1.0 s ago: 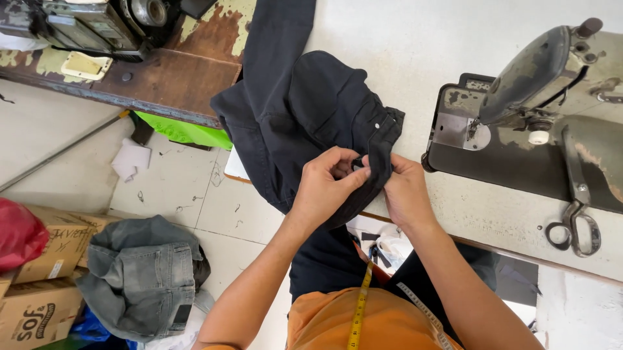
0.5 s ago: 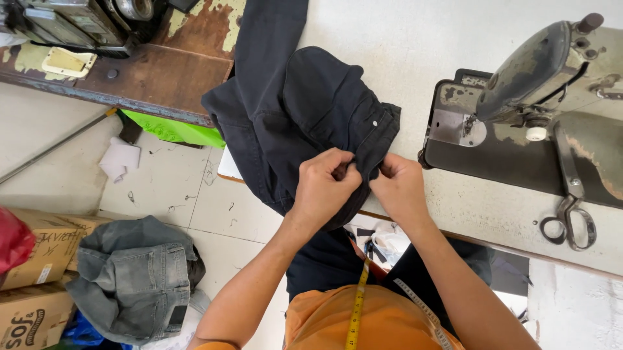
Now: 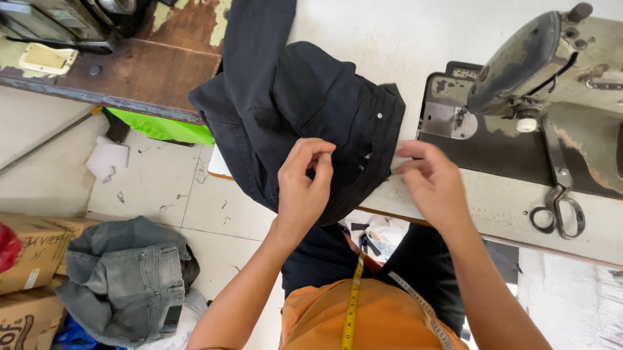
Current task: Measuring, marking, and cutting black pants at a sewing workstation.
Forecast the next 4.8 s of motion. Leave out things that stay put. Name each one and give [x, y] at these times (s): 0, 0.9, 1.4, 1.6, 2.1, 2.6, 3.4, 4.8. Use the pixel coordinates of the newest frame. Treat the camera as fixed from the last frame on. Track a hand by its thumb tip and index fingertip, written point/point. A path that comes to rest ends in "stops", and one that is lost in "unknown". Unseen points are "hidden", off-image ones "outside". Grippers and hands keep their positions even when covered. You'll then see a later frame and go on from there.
left hand: [324, 156]/[337, 152] [353, 159]/[355, 154] [358, 160]/[361, 151] [358, 162]/[360, 160] [353, 159]/[355, 151] [350, 157]/[359, 148] [360, 163]/[359, 159] [356, 164]/[356, 160]
right hand: [411, 178]/[397, 152] [376, 160]/[371, 166] [362, 167]/[363, 162] [361, 166]/[363, 164] [370, 169]/[363, 164] [361, 169]/[359, 158] [375, 160]/[366, 154] [379, 178]/[370, 149]

